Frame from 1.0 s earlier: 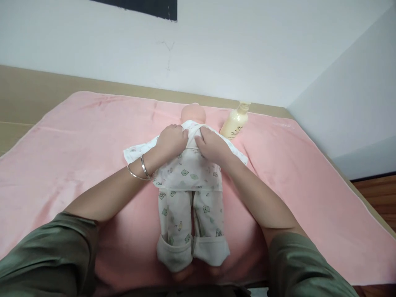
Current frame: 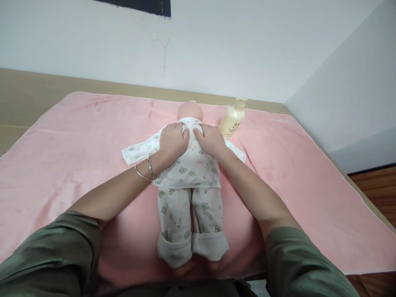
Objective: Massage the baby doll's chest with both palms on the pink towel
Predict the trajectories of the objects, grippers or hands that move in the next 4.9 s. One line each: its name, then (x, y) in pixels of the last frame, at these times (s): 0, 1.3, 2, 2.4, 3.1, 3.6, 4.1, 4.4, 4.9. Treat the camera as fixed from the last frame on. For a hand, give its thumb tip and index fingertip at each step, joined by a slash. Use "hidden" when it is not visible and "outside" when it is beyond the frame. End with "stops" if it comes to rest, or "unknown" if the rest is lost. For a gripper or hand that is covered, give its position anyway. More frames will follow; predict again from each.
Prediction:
left hand: (185, 128)/(184, 130) (187, 138)/(185, 135) (190, 140)/(189, 134) (184, 126)/(183, 131) (181, 127)/(184, 133) (191, 139)/(192, 137) (188, 130)/(186, 133) (187, 131)/(185, 135) (184, 131)/(187, 132)
right hand: (194, 126)/(197, 130) (197, 129)/(198, 125) (197, 131)/(194, 124) (186, 147)/(186, 131) (186, 143)/(188, 127) (196, 129)/(196, 124) (194, 129)/(193, 128) (194, 131)/(195, 132) (193, 133)/(187, 126)

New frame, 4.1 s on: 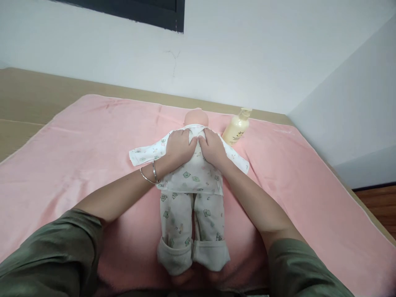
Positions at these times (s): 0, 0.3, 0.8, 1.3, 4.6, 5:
left hand: (194, 136)/(191, 139) (193, 137)/(190, 141) (190, 137)/(193, 138) (190, 137)/(193, 137) (222, 130)/(220, 117) (240, 80)/(241, 89)
right hand: (200, 136)/(199, 135) (200, 138)/(201, 139) (199, 140)/(194, 133) (200, 138)/(195, 125) unknown

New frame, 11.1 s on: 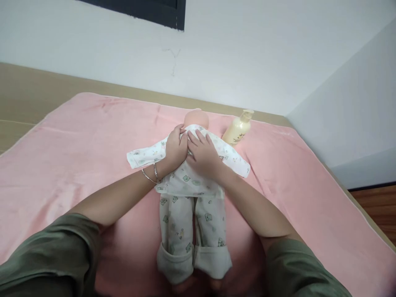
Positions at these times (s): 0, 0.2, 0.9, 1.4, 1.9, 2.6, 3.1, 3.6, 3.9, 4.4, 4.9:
left hand: (184, 133)/(184, 124) (185, 133)/(185, 124) (184, 133)/(185, 126) (180, 129)/(186, 128) (196, 145)/(196, 133) (193, 145)/(194, 132) (193, 146)/(196, 133) (190, 139)/(189, 131) (192, 139)/(192, 136) (186, 133)/(186, 137) (192, 140)/(192, 135)
right hand: (188, 153)/(183, 137) (197, 140)/(193, 128) (194, 140)/(191, 128) (188, 151)/(181, 139) (200, 136)/(207, 127) (198, 138)/(202, 126) (192, 147)/(187, 135) (203, 138)/(206, 135) (199, 142)/(200, 135) (198, 148)/(195, 136) (199, 144)/(201, 143)

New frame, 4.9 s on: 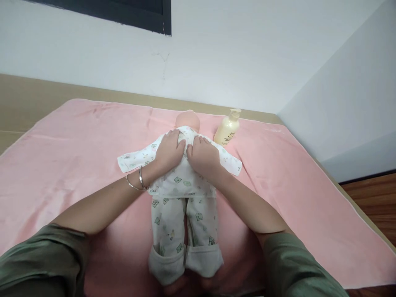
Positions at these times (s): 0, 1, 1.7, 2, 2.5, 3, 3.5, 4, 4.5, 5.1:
right hand: (189, 144)/(193, 143) (186, 141)/(193, 132) (186, 147)/(192, 136) (192, 134)/(195, 134) (190, 139)/(190, 132) (188, 146)/(184, 138) (190, 142)/(191, 138) (190, 139)/(189, 129) stops

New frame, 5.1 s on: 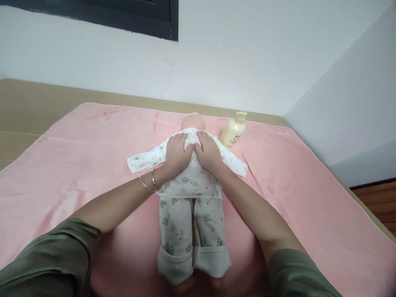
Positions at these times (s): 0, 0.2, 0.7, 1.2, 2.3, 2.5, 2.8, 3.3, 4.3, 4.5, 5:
left hand: (190, 142)/(189, 134) (190, 142)/(190, 134) (191, 143)/(189, 135) (190, 147)/(193, 138) (188, 139)/(188, 138) (188, 141)/(189, 138) (193, 149)/(195, 142) (192, 149)/(195, 142) (188, 143)/(189, 135) (188, 142)/(189, 135) (192, 147)/(193, 142)
right hand: (196, 142)/(196, 131) (196, 142)/(196, 131) (197, 142)/(196, 132) (195, 143)/(198, 134) (195, 155)/(191, 143) (196, 151)/(191, 143) (200, 142)/(200, 138) (198, 144)/(199, 137) (195, 144)/(196, 135) (195, 144)/(197, 135) (198, 142)/(198, 137)

